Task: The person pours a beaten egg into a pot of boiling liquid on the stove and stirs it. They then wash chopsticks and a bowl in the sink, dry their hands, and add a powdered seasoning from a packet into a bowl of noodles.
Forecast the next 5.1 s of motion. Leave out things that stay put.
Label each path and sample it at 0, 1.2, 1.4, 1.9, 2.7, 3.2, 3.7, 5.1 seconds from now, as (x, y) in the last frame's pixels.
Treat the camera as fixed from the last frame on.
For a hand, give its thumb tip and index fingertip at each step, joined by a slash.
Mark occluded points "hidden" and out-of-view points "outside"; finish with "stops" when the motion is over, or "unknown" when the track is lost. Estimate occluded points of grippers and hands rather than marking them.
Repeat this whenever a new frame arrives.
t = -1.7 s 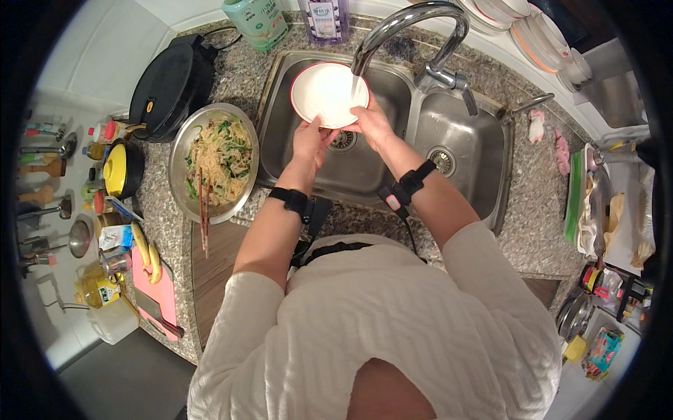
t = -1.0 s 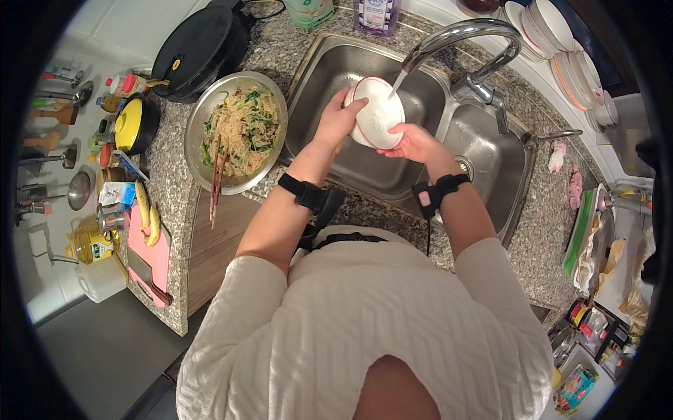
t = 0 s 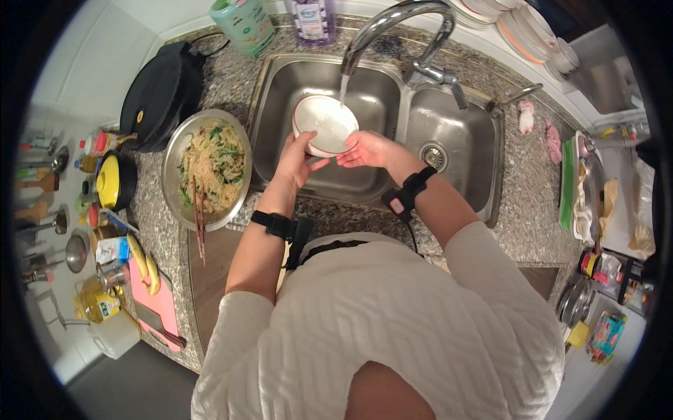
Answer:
white bowl with red rim: (324, 125) (342, 142) (353, 145) (378, 143) (538, 187) (542, 191) stops
chrome faucet lever: (459, 94) (444, 83) (451, 96) (451, 96) (451, 96) (451, 96) (452, 90) (453, 100)
left hand: (312, 132)/(308, 127) (342, 174)/(336, 112) (348, 175)/(353, 115) (366, 180)/(364, 119) (331, 165)/(314, 121) (334, 168)/(318, 130) (328, 79)/(344, 81) (325, 71)/(347, 80)
right hand: (345, 139)/(339, 147) (423, 123)/(435, 90) (380, 143)/(376, 108) (397, 135)/(398, 105) (525, 203)/(516, 195) (532, 195)/(517, 190) (445, 100)/(437, 96) (328, 84)/(326, 90)

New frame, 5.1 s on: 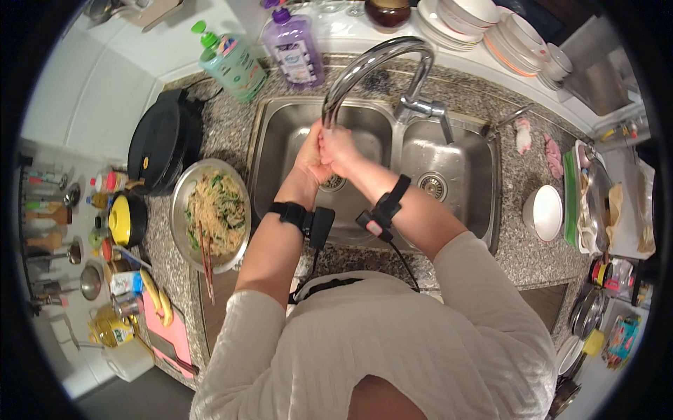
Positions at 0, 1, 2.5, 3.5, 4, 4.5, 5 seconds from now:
left hand: (315, 116)/(337, 123) (341, 132)/(343, 139) (355, 228)/(368, 206) (412, 272)/(438, 254) (523, 303)/(541, 291) (577, 261)/(594, 251) (575, 239)/(583, 230)
right hand: (320, 128)/(318, 133) (344, 149)/(344, 145) (402, 195)/(407, 173) (485, 314)/(496, 297) (558, 315)/(566, 305) (587, 252)/(589, 247) (581, 248)/(589, 236)

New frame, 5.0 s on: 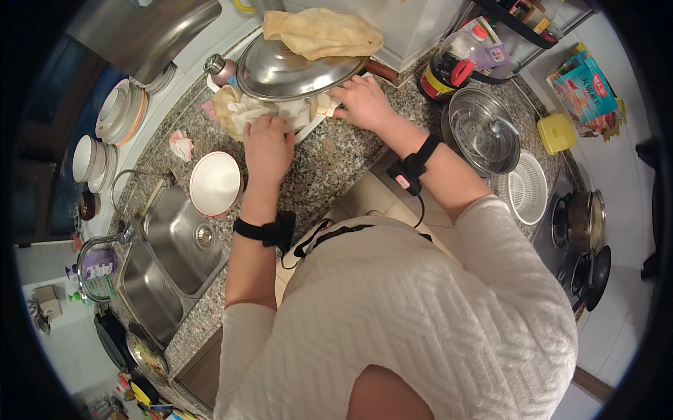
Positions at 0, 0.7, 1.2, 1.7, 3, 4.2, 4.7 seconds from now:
beige seasoning packet with red print: (324, 104) (318, 94) (327, 85) (292, 152) (290, 221) (313, 200) (313, 200)
white cloth: (268, 112) (265, 102) (255, 103) (268, 106) stops
left hand: (290, 136)/(285, 118) (269, 102)/(268, 98) (273, 118)/(270, 101) (244, 155)/(248, 140) (277, 211)/(284, 211) (302, 187)/(312, 191) (303, 188)/(311, 189)
right hand: (335, 117)/(328, 94) (342, 101)/(335, 96) (369, 54)/(362, 52) (345, 115)/(336, 116) (326, 220)/(323, 214) (313, 191)/(314, 193) (313, 192)/(317, 194)

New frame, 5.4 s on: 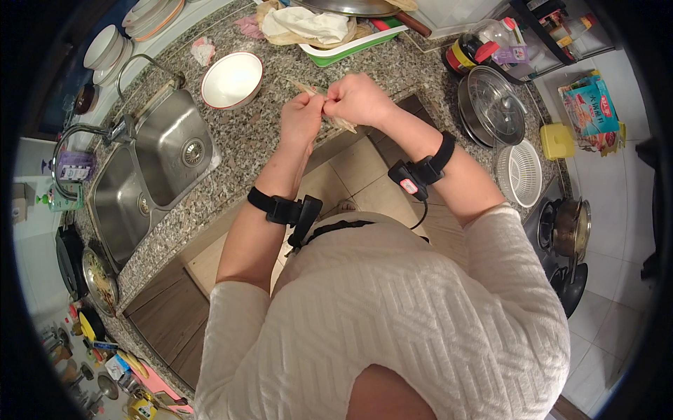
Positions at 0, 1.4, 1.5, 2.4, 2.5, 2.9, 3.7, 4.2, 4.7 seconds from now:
beige seasoning packet with red print: (326, 107) (320, 112) (319, 112) (330, 99) (332, 99) (328, 100) (253, 187) (162, 331) (112, 348)
left hand: (321, 98)/(326, 103) (314, 104)/(320, 113) (313, 104)/(320, 113) (329, 102)/(337, 112) (332, 109)/(330, 114) (352, 127)/(295, 82) (265, 208)/(242, 201) (175, 338)/(164, 341) (120, 359)/(110, 357)
right hand: (327, 108)/(332, 106) (322, 111)/(320, 117) (323, 111)/(322, 117) (343, 74)/(353, 79) (348, 78)/(356, 81) (343, 81)/(351, 84) (270, 148)/(270, 148) (208, 228)/(210, 225) (196, 237)/(197, 234)

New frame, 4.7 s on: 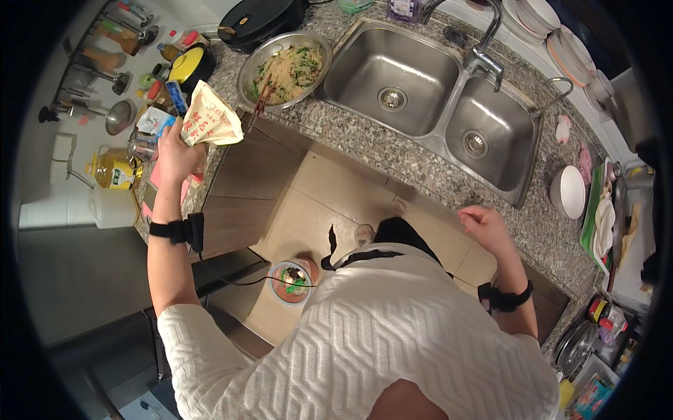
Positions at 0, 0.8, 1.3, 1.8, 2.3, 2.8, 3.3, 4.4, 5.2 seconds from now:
beige seasoning packet with red print: (206, 122) (210, 113) (210, 125) (213, 119) (217, 110) (229, 81) (238, 65) (244, 67) (247, 60)
left hand: (198, 142)/(188, 124) (207, 127)/(207, 112) (200, 138)/(204, 118) (203, 134)/(207, 114) (205, 125)/(209, 113) (217, 91)/(220, 79) (225, 77)/(229, 65) (231, 78)/(235, 67) (234, 72)/(238, 62)
right hand: (463, 218)/(460, 215) (320, 127)/(331, 118) (221, 107)/(233, 107) (230, 109)/(239, 107) (242, 100)/(248, 99) (324, 110)/(328, 111) (343, 120)/(347, 122) (350, 127)/(355, 128) (351, 130)/(355, 131)

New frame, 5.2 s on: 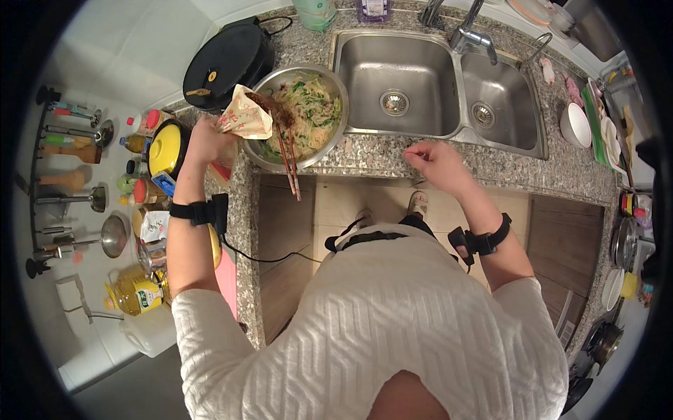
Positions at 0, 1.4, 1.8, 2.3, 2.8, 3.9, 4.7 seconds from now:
beige seasoning packet with red print: (241, 119) (247, 130) (238, 134) (252, 131) (252, 126) (252, 184) (576, 238)
left hand: (233, 138)/(230, 124) (242, 149)/(240, 138) (237, 153)/(236, 142) (246, 149)/(242, 135) (246, 144)/(243, 133) (270, 193)/(257, 179) (568, 229)/(566, 194)
right hand: (410, 157)/(409, 155) (409, 161)/(410, 158) (401, 162)/(401, 159) (403, 167)/(402, 163) (407, 165)/(406, 162) (293, 199)/(304, 172) (600, 249)/(595, 254)

